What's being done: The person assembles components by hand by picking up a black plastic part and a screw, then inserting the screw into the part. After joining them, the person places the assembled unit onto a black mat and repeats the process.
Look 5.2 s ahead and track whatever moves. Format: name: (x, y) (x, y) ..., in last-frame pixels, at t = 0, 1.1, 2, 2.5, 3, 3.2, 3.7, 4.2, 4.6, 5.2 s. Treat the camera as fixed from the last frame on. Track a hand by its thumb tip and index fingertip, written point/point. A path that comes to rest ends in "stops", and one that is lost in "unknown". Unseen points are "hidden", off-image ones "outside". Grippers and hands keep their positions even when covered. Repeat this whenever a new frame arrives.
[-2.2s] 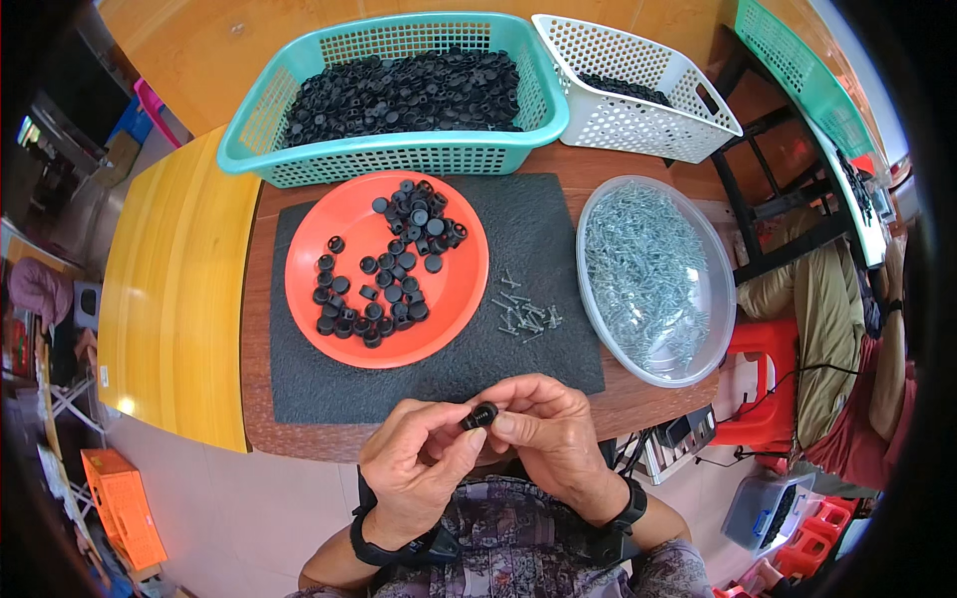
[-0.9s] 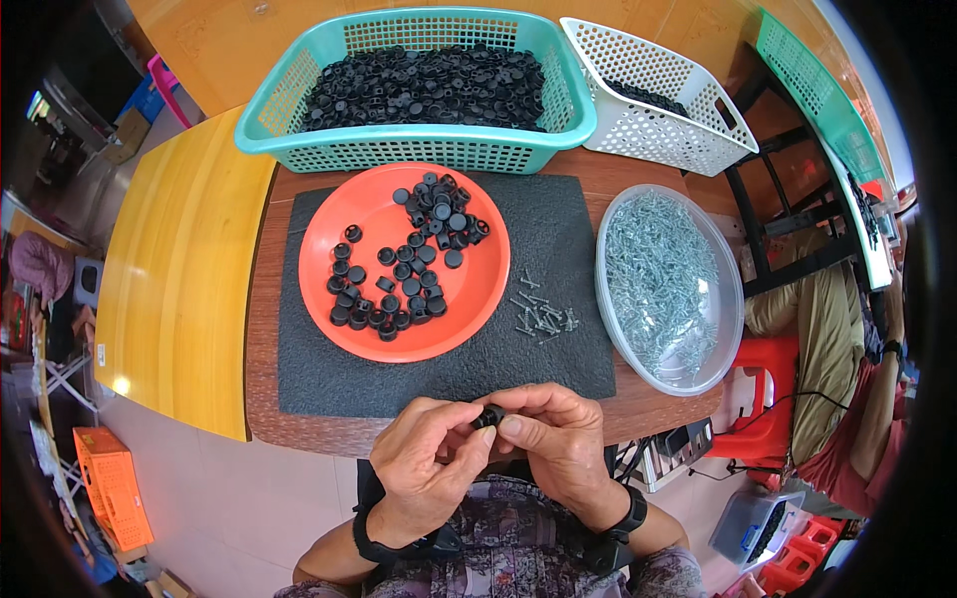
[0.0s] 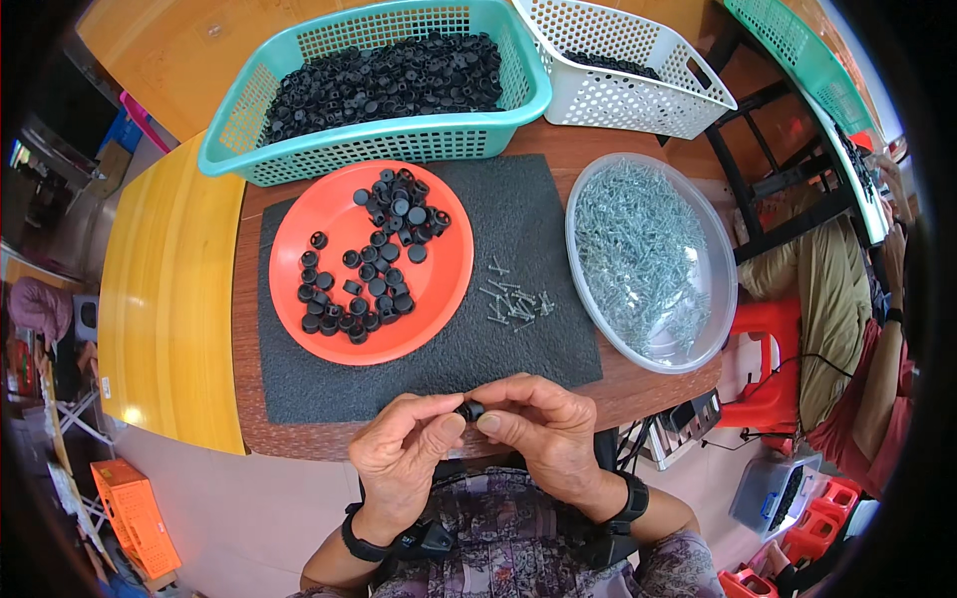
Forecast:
black round plastic cap: (473, 410) (474, 417) (478, 423) (481, 426) (479, 435) (480, 437) (479, 441) (483, 444) (488, 456) (481, 452)
small black plastic insert with screw: (462, 411) (464, 419) (472, 425) (478, 429) (477, 436) (477, 438) (476, 442) stops
left hand: (462, 423)/(456, 397) (467, 431)/(450, 410) (477, 434)/(457, 422) (481, 439)/(465, 395) (488, 452)/(469, 402) (491, 451)/(472, 404) (487, 462)/(472, 408) (487, 468)/(472, 420) (491, 473)/(484, 427) (485, 476)/(474, 425)
right hand: (487, 422)/(480, 394) (485, 426)/(475, 400) (489, 427)/(474, 403) (487, 429)/(478, 411) (487, 437)/(482, 422) (487, 440)/(481, 422) (487, 448)/(483, 425) (488, 454)/(490, 430) (492, 464)/(494, 440) (491, 462)/(482, 432)

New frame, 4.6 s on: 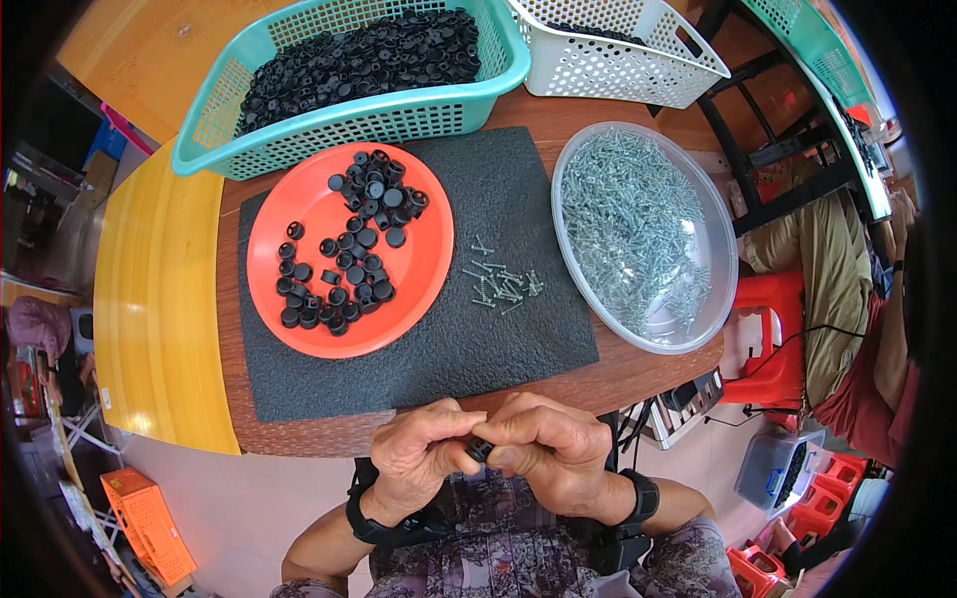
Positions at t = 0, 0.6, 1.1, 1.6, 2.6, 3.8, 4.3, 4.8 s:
black round plastic cap: (478, 448) (470, 445) (472, 438) (469, 428) (469, 403) hidden hidden hidden
small black plastic insert with screw: (469, 438) (469, 439) (469, 440) (466, 428) (466, 405) hidden hidden hidden
left hand: (482, 466)/(474, 417) (475, 470)/(463, 416) (484, 458)/(462, 403) (478, 439)/(452, 414) (448, 396)/(450, 409) (295, 254)/(313, 203) (309, 248)/(339, 210) (313, 306)/(342, 292)
right hand: (483, 456)/(484, 432) (482, 454)/(469, 424) (485, 449)/(470, 416) (480, 436)/(476, 405) (478, 421)/(471, 398) (623, 51)/(632, 21) (574, 218)/(567, 200) (550, 288)/(543, 278)

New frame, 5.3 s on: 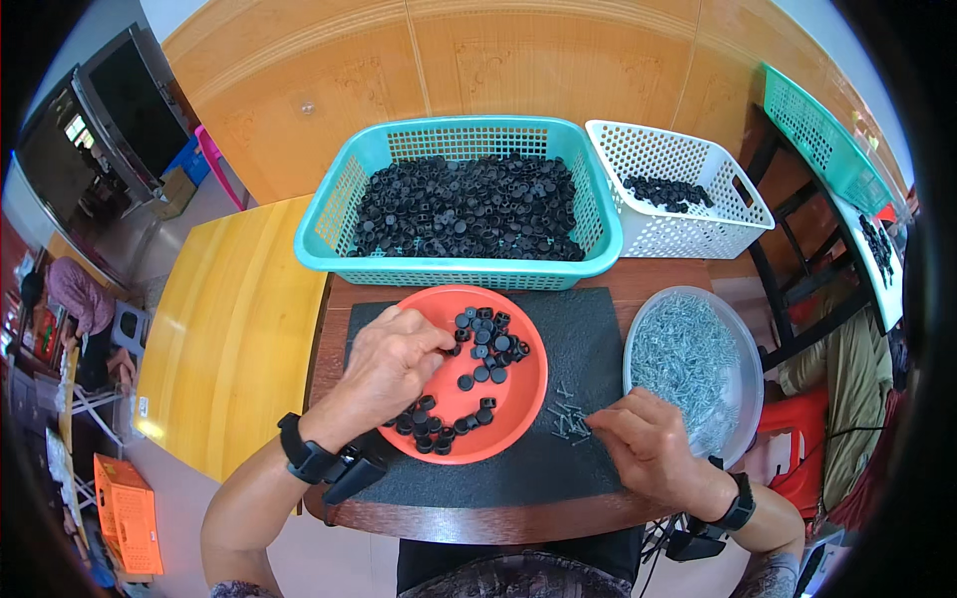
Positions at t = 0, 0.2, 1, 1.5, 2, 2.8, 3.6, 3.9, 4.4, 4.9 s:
small black plastic insert: hidden hidden hidden (430, 390) (501, 512) (539, 518) stops
left hand: (436, 359)/(446, 347) (451, 359)/(465, 342) (440, 365)/(442, 350) (441, 409)/(432, 388) (509, 524)/(499, 498) (545, 528)/(537, 505) (550, 528)/(540, 508) (543, 526)/(539, 509) (542, 528)/(534, 511) (545, 527)/(531, 502)
right hand: (603, 434)/(597, 424) (595, 443)/(588, 432) (604, 443)/(600, 435) (591, 465)/(586, 449) (590, 457)/(591, 454) (558, 512)/(553, 499) (556, 517)/(561, 503) (554, 520)/(556, 507) (549, 526)/(554, 511) (552, 518)/(557, 508)

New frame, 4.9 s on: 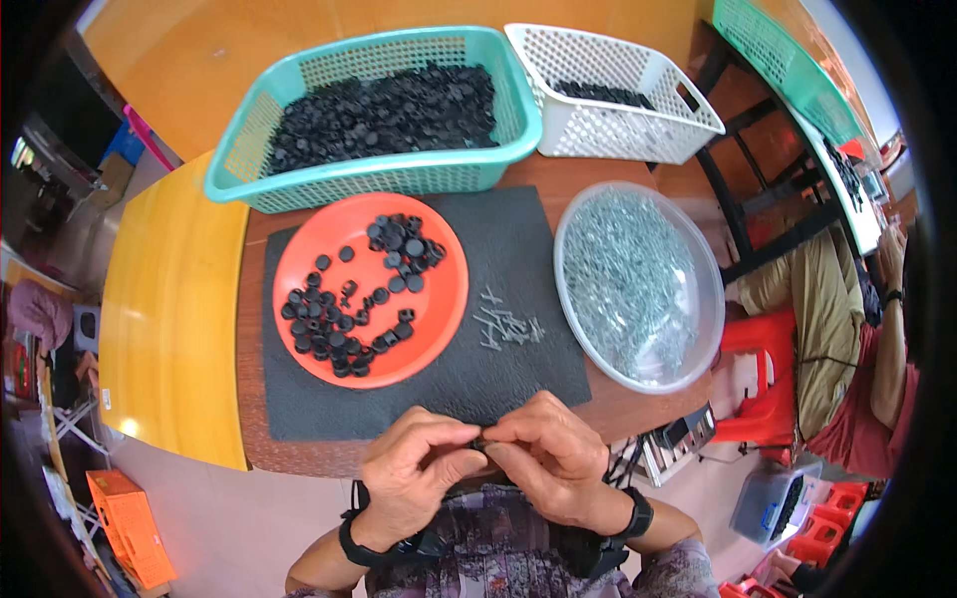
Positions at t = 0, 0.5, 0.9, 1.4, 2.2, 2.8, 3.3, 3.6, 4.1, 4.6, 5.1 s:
small black plastic insert: (476, 444) (460, 437) (448, 431) (435, 425) (416, 418) (428, 427) (432, 430) (439, 440) (457, 449) stops
silver screw: hidden hidden hidden (444, 419) (424, 424) (436, 426) (438, 428) (445, 440) hidden hidden hidden
black round plastic cap: (405, 315) (405, 315) (405, 315) (405, 315) (428, 363) (451, 423) (451, 433) (465, 436) (480, 440) stops
left hand: (488, 458)/(468, 428) (490, 453)/(469, 425) (476, 448)/(454, 423) (442, 432)/(431, 409) (418, 431)/(406, 405) (424, 438)/(411, 414) (429, 442)/(413, 420) (436, 451)/(422, 427) (459, 464)/(443, 434) (471, 464)/(453, 440) (477, 461)/(454, 438)
right hand: (495, 446)/(497, 434) (487, 441)/(491, 434) (475, 439)/(476, 429) (460, 342)/(435, 317) (441, 370)/(428, 351) (463, 438)/(456, 405) (458, 449)/(460, 416) (464, 457)/(468, 419) (483, 456)/(473, 421) (498, 452)/(477, 429) (490, 453)/(474, 424)

